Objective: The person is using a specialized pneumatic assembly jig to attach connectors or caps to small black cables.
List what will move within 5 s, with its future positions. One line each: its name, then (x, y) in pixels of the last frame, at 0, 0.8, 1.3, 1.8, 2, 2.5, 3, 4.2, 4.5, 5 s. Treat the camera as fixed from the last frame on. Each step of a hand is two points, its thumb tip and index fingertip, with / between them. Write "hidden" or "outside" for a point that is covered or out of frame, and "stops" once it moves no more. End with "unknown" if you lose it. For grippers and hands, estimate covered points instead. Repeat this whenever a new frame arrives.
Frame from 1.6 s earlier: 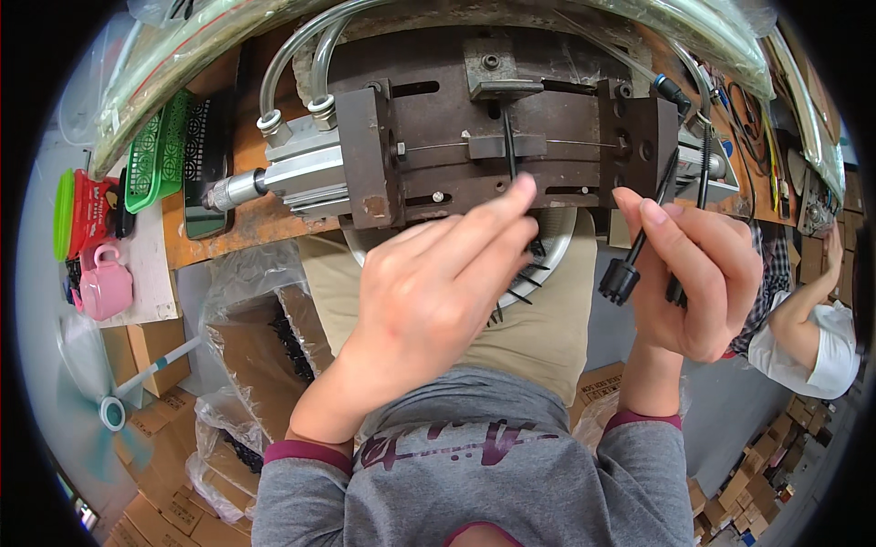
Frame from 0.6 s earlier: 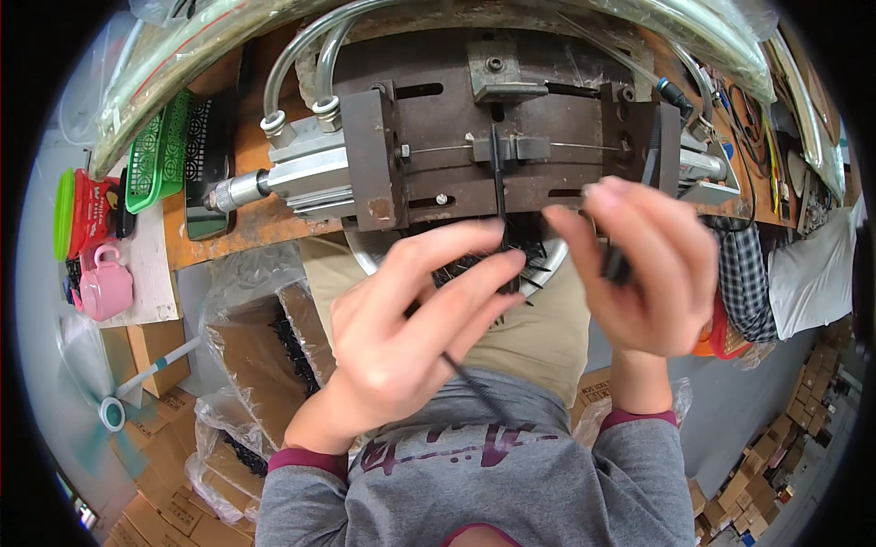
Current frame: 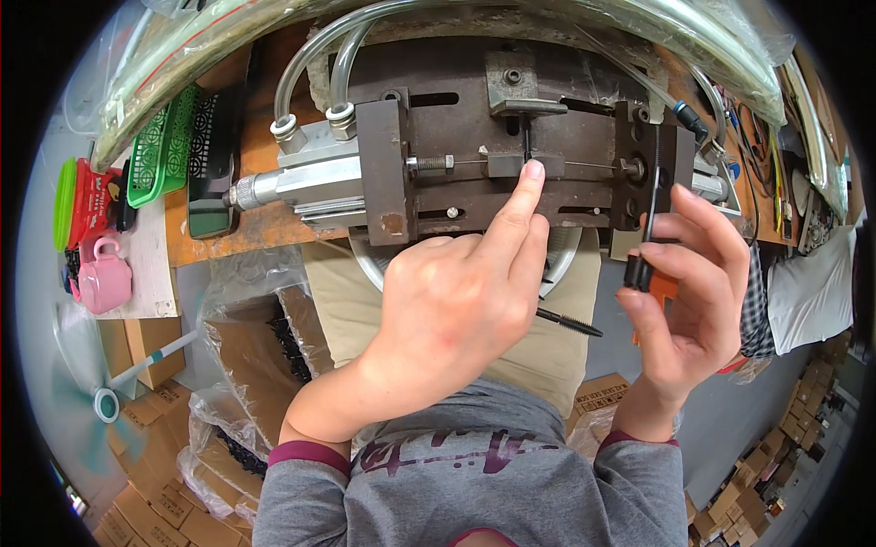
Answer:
black plastic wand with cap: (649, 212) (535, 183) (551, 265) hidden hidden hidden hidden hidden hidden hidden
bunch of black plastic wands: hidden hidden hidden hidden hidden (417, 316) (422, 407) (353, 327) (349, 315) (375, 312)
black plastic wand with cap: hidden hidden hidden hidden hidden (478, 350) (494, 341) (366, 302) (355, 296) hidden
left hand: (510, 260)/(520, 229) (441, 281)/(445, 261) (449, 200)/(445, 174) (439, 208)/(441, 185) (442, 248)/(439, 234) (472, 360)/(479, 347) (478, 392)/(488, 367) (360, 301)/(377, 308) (362, 303)/(369, 300) (414, 308)/(414, 291)
right hand: (619, 283)/(654, 245) (549, 245)/(548, 229) (534, 331)/(551, 304) (510, 310)/(520, 295) (515, 277)/(520, 260) (491, 305)/(474, 298) (520, 295)/(511, 290) (459, 240)/(458, 225) (454, 242)/(454, 226) (447, 341)/(433, 326)

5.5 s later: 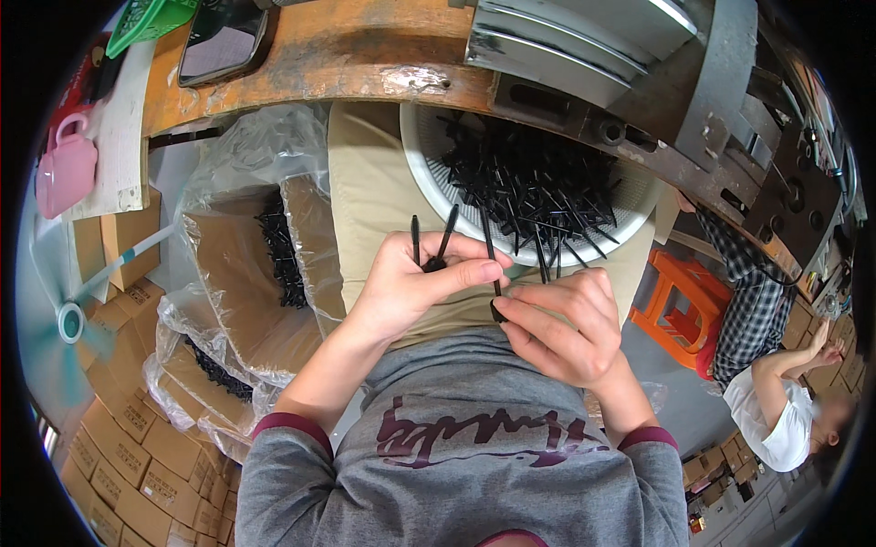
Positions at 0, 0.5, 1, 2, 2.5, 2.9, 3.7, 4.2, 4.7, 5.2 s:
bunch of black plastic wands: (433, 249) (396, 225) (378, 220) (408, 236) (398, 229) (442, 243) (438, 234) (434, 234) (415, 228) (406, 228)
black plastic wand with cap: (493, 267) (413, 225) hidden hidden hidden hidden hidden hidden hidden hidden
black plastic wand with cap: hidden hidden (505, 220) (451, 250) hidden hidden hidden hidden hidden hidden
left hand: (492, 269)/(496, 263) (400, 194)/(423, 217) (423, 213)/(432, 208) (423, 201)/(450, 217) (420, 194)/(420, 246) (463, 221)/(471, 246) (489, 240)/(495, 230) (475, 224)/(489, 233) (441, 202)/(454, 222) (426, 198)/(440, 230)
right hand: (512, 319)/(506, 300) (535, 229)/(538, 211) (520, 238)/(523, 219) (580, 244)/(591, 234) (605, 249)/(610, 235) (584, 250)/(588, 233) (552, 244)/(557, 239) (545, 272)/(550, 263) (546, 293)/(563, 281) (530, 291)/(546, 275)

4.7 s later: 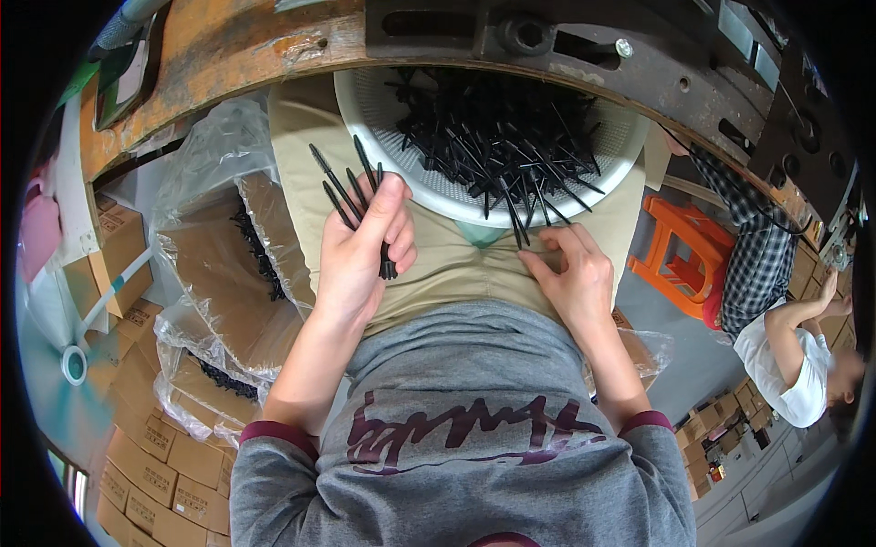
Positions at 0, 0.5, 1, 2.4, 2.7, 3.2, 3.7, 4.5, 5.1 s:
bunch of black plastic wands: (360, 208) (351, 210) (328, 210) (422, 219) (398, 226) (365, 233) (350, 228) (400, 235) hidden
black plastic wand with cap: hidden hidden hidden hidden hidden hidden (441, 151) (486, 257) hidden
left hand: (383, 174)/(405, 194) (365, 173)/(389, 205) (340, 171)/(365, 198) (430, 215)/(428, 203) (430, 220)/(440, 238) (397, 211)/(429, 208) (372, 206)/(407, 191) (448, 223)/(462, 218) (482, 120)/(464, 100)
right hand: (529, 256)/(546, 241) (510, 256)/(525, 237) (509, 232)/(519, 203) (470, 213)/(471, 201) (474, 135)/(465, 132) (448, 52)/(466, 28) (447, 162)/(444, 158) (482, 273)/(497, 268) (556, 221)/(577, 190)

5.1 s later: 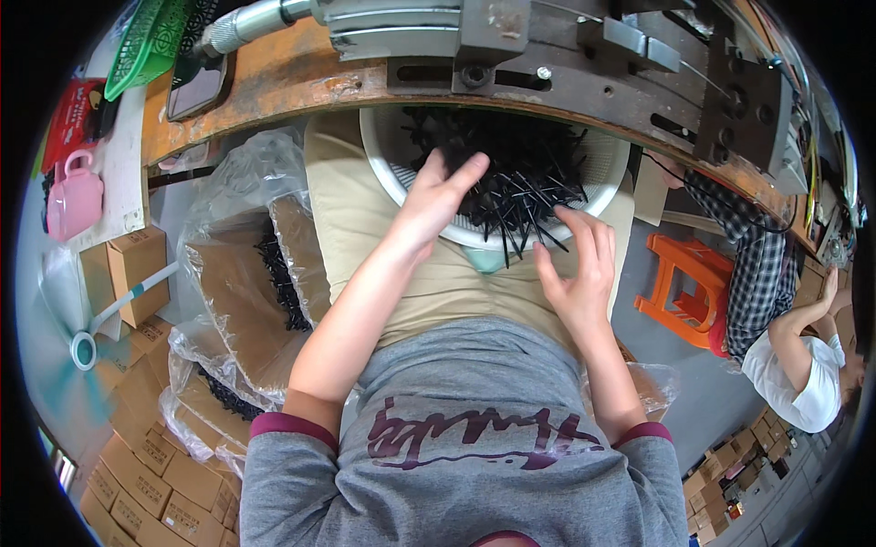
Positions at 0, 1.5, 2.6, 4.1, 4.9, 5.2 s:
black plastic wand with cap: hidden hidden hidden hidden (624, 43) (662, 30)

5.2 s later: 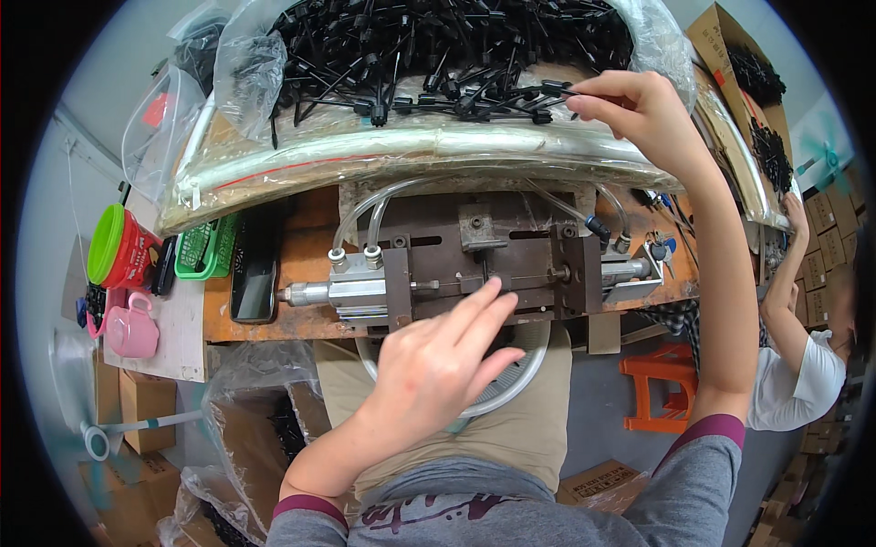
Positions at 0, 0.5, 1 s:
black plastic wand with cap: (564, 92) (499, 288) (237, 309)
left hand: (504, 350)/(505, 303) (474, 330)/(476, 284) (248, 344)/(232, 312)
right hand: (574, 103)/(575, 99) (528, 282)/(516, 255) (579, 114)/(577, 108)

